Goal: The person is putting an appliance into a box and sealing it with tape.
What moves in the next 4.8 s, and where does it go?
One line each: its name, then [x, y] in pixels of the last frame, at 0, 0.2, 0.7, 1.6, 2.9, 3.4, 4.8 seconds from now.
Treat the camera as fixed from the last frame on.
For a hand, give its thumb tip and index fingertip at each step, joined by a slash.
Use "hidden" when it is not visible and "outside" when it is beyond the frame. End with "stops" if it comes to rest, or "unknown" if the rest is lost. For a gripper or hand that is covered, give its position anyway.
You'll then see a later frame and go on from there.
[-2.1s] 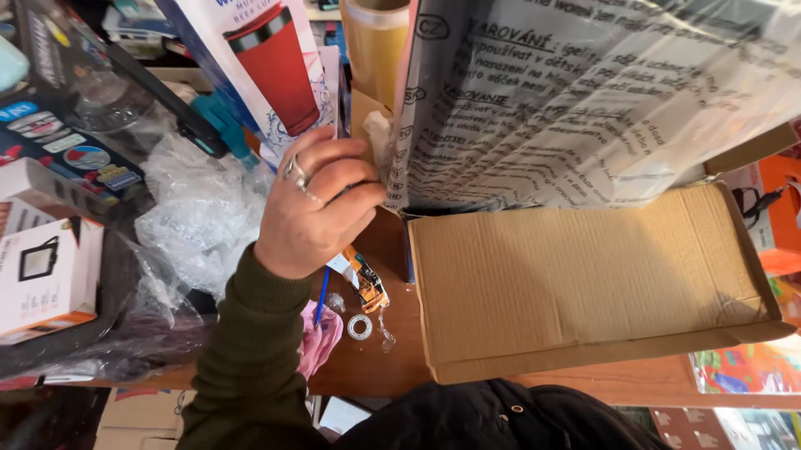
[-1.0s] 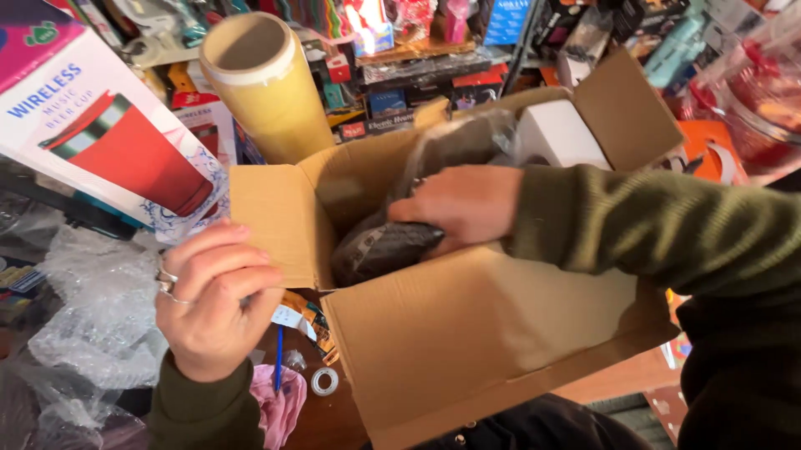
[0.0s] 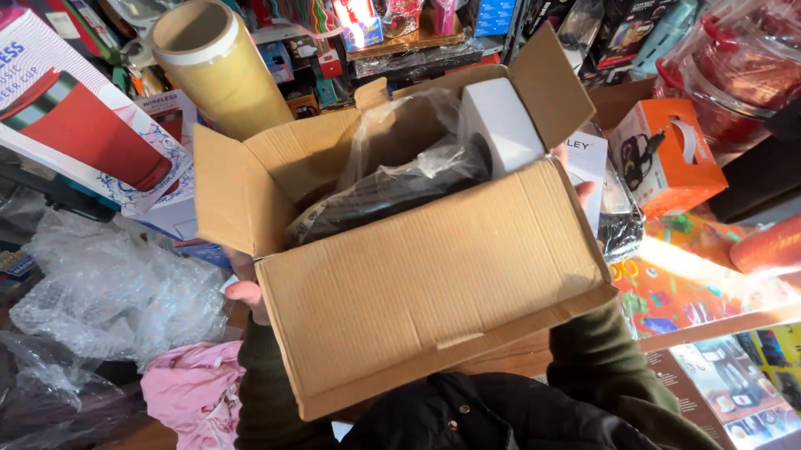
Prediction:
blue Morley churro maker box: [407, 231] [422, 223] [400, 226] [435, 228] [457, 213] [430, 217] [444, 220]
plastic-bagged black appliance: [388, 188] [400, 185] [379, 187] [433, 170] [354, 231] stops
white instruction manual: [583, 175] [583, 175] [583, 175] [583, 175] hidden [358, 204] [390, 162]
left hand: [251, 290]/[242, 196] [239, 292]/[233, 181] [309, 351]/[258, 273] [387, 99]/[381, 104] [437, 265]/[454, 216] [439, 295]/[442, 215] [437, 299]/[429, 198]
right hand: [566, 197]/[561, 137] [535, 198]/[531, 148] [548, 211]/[550, 175] [619, 254]/[603, 222] unknown

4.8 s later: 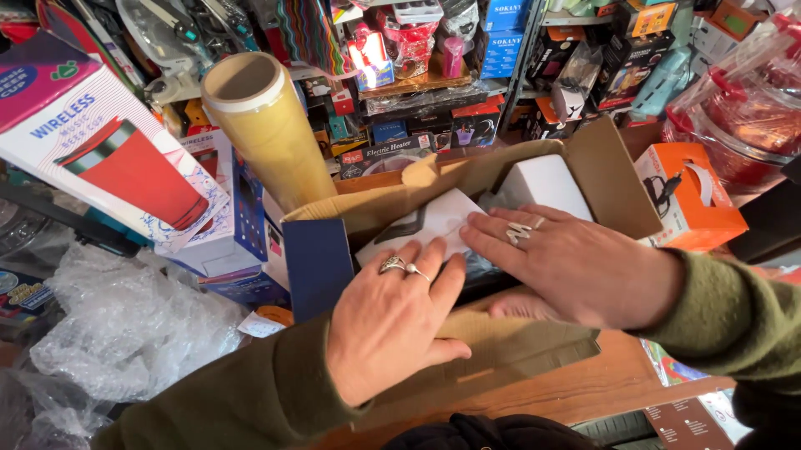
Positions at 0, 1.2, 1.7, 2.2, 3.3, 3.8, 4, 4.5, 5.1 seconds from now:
blue Morley churro maker box: [469, 275] [478, 296] [484, 289] [460, 245] [470, 261] [449, 263] [440, 250] [464, 257] [451, 221]
plastic-bagged black appliance: [482, 265] [456, 246] [467, 248] hidden hidden hidden hidden hidden hidden
white instruction manual: [425, 228] [413, 207] [421, 216] hidden hidden hidden hidden hidden hidden
left hand: [462, 351]/[454, 253] [295, 324]/[288, 261] [359, 326]/[343, 265] [324, 258]/[273, 197] [474, 405]/[393, 300] [446, 370]/[385, 288] [437, 367]/[408, 297] outside/[456, 322] [344, 192]/[315, 154]
right hand: [496, 311]/[474, 226] [663, 223]/[568, 188] [596, 258]/[573, 200] [603, 186]/[601, 142] [546, 175]/[544, 119] [491, 415]/[514, 311] [492, 365]/[516, 309] [609, 281]/[582, 238] [559, 315]/[593, 236]

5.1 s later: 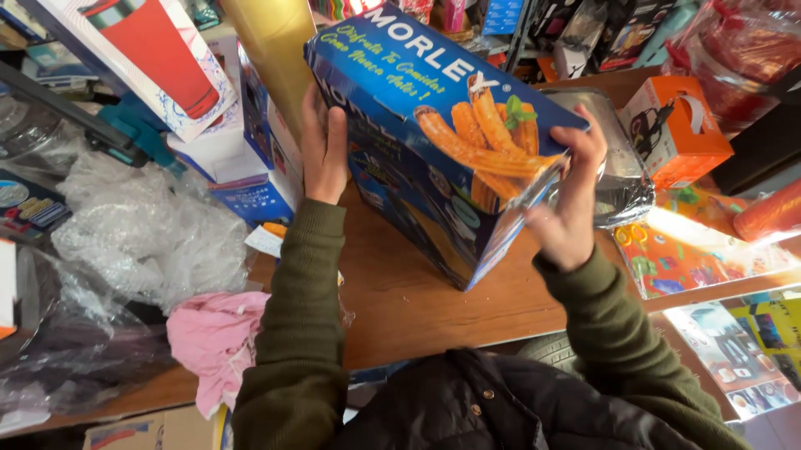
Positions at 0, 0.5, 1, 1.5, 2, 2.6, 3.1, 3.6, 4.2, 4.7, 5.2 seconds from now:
blue Morley churro maker box: [436, 131] [441, 140] [449, 174] [454, 192] [448, 198] [446, 200] [448, 196] [438, 183] [446, 182] [442, 176] [443, 162]
left hand: [338, 111]/[312, 80] [339, 137]/[312, 111] [367, 239]/[295, 209] [326, 221]/[274, 178] [320, 207]/[283, 195] [363, 224]/[332, 212] [370, 226]/[340, 213] [364, 222]/[326, 204] [295, 195]/[292, 181] [367, 211]/[352, 186] [409, 222]/[400, 203]
right hand: [528, 202]/[563, 136] [510, 226]/[584, 121] [563, 232]/[588, 108] [588, 250]/[621, 126] [621, 208]/[601, 113] [602, 203]/[593, 170] [608, 205]/[597, 187] [603, 204]/[575, 192] [622, 202]/[595, 185] [564, 210]/[578, 184] [494, 217]/[503, 205]

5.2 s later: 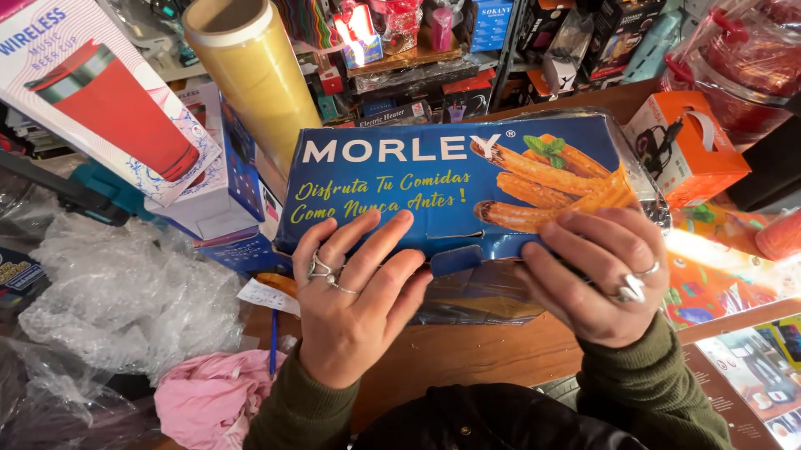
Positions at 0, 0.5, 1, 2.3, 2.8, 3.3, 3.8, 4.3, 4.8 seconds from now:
blue Morley churro maker box: [457, 206] [452, 200] [456, 202] [454, 207] [456, 209] [458, 209] [459, 210] [463, 200] [464, 247]
left hand: [423, 273]/[413, 255] [450, 288]/[445, 268] [436, 297]/[446, 279] [433, 295]/[432, 287] [436, 297]/[434, 287] [443, 289]/[435, 278] [440, 266]/[427, 230] [446, 233]/[435, 219] [345, 221]/[286, 196]
right hand: [515, 261]/[529, 252] [500, 263]/[514, 254] [493, 273]/[511, 256] [493, 276]/[480, 282] [494, 275]/[480, 290] [494, 273]/[481, 282] [486, 262]/[494, 262] [483, 227]/[483, 212] [556, 226]/[626, 172]

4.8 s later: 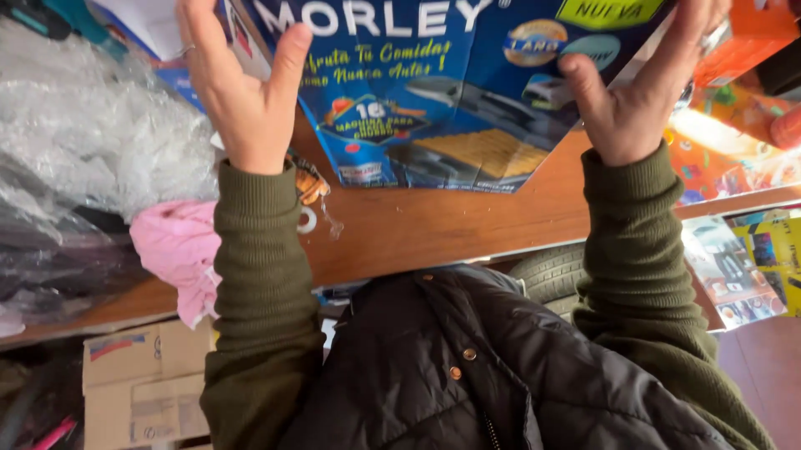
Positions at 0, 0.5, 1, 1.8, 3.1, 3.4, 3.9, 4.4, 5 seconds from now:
blue Morley churro maker box: [451, 81] [454, 87] [463, 78] [438, 53] [418, 135] [417, 120] [426, 117] [436, 136] [442, 106]
left hand: [305, 27]/outside [344, 102]/[304, 65] [366, 160]/[334, 135] [272, 138]/[304, 109] [314, 176]/[309, 135] [331, 169]/[301, 128] [389, 135]/[323, 64] [377, 45]/[344, 2] [383, 51]/outside
right hand: [565, 72]/outside [554, 108]/[605, 63] [522, 157]/[544, 124] [558, 161]/[538, 112] [525, 137]/[496, 136] [522, 147]/[514, 111] [510, 143]/[533, 56] [426, 37]/outside [457, 20]/outside

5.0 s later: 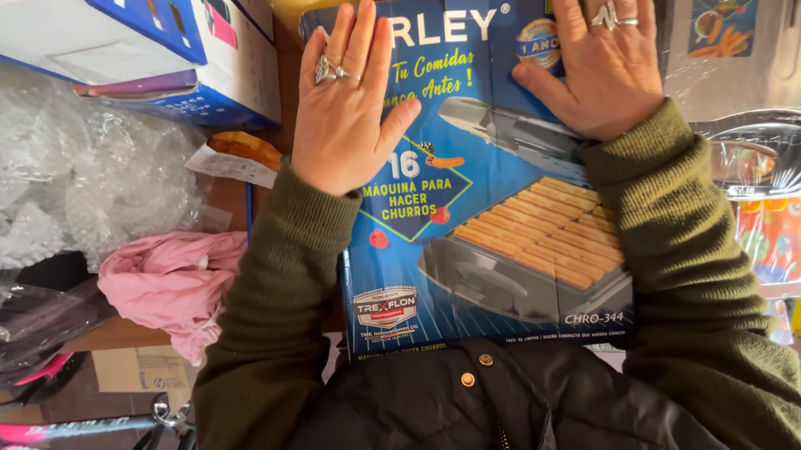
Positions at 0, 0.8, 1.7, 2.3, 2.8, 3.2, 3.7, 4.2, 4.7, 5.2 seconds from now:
blue Morley churro maker box: [482, 181] [473, 177] [477, 186] [479, 189] [480, 184] [467, 191] [467, 196] [477, 196] [470, 191] [469, 193]
left hand: [414, 102]/[379, 22] [408, 305]/[396, 242] [436, 334]/[429, 304] [441, 334]/[431, 308] [441, 338]/[428, 309] [378, 298]/[341, 236] [374, 291]/[344, 230] [376, 254]/[333, 192] [339, 118]/[331, 135] [329, 79]/[314, 58]
right hand: [518, 71]/outside [540, 299]/[553, 212] [483, 331]/[489, 294] [471, 331]/[456, 303] [493, 362]/[504, 348] [575, 290]/[623, 233] [573, 296]/[619, 240] [585, 279]/[601, 206] [564, 248]/[587, 190] [565, 255]/[584, 195]

